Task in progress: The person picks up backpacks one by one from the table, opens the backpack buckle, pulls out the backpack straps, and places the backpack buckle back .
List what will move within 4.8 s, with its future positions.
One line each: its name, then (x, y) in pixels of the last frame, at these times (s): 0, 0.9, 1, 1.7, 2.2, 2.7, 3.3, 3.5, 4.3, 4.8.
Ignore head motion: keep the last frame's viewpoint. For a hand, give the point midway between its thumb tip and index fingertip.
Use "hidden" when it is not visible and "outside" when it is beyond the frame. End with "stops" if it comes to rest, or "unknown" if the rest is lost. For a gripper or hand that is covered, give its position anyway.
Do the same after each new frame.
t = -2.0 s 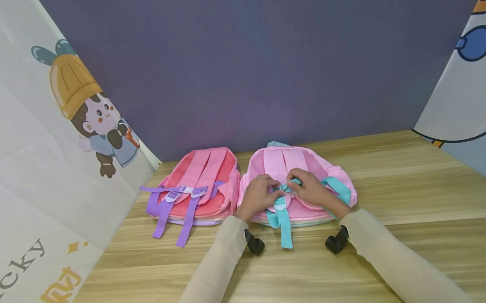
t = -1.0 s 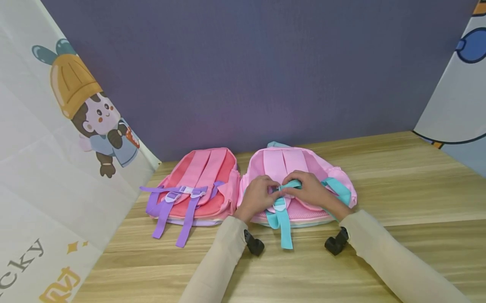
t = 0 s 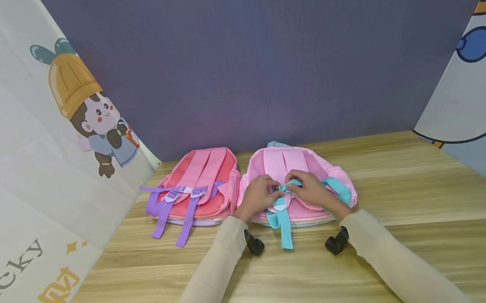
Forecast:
right hand: (289, 186) (289, 188) (290, 188) (293, 182) (298, 172) (307, 168) (323, 168) (328, 172) (337, 184) (323, 179)

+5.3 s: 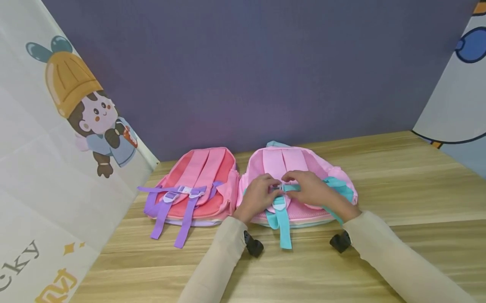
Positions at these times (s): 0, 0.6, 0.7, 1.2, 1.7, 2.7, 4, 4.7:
right hand: (288, 188) (291, 189) (291, 189) (292, 189) (290, 189) (289, 189) (297, 187) (302, 186)

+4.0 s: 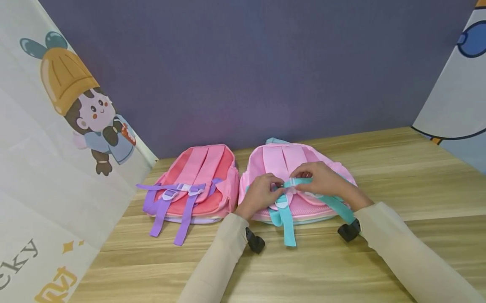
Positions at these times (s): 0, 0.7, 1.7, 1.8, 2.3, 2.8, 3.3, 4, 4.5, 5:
right hand: (296, 184) (301, 184) (307, 186) (308, 185) (312, 182) (315, 179) (319, 175) (329, 177) (338, 180) (345, 184)

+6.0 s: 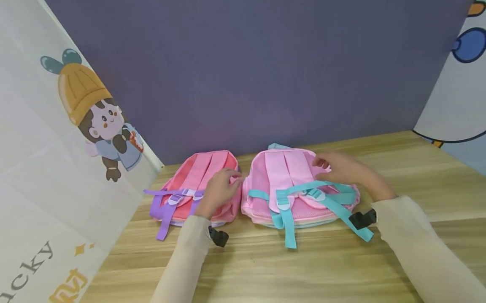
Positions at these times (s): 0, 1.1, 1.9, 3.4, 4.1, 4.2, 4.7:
light pink backpack with teal straps: (298, 189) (298, 189) (299, 187) (343, 178) (368, 173) (373, 172) (390, 172)
coral backpack with purple straps: (201, 189) (200, 190) (201, 189) (241, 186) (266, 184) (269, 184) (283, 184)
left hand: (243, 178) (173, 187) (164, 198) (205, 199) (228, 201) (231, 200) (246, 202)
right hand: (318, 174) (238, 181) (232, 200) (282, 193) (310, 191) (314, 190) (332, 189)

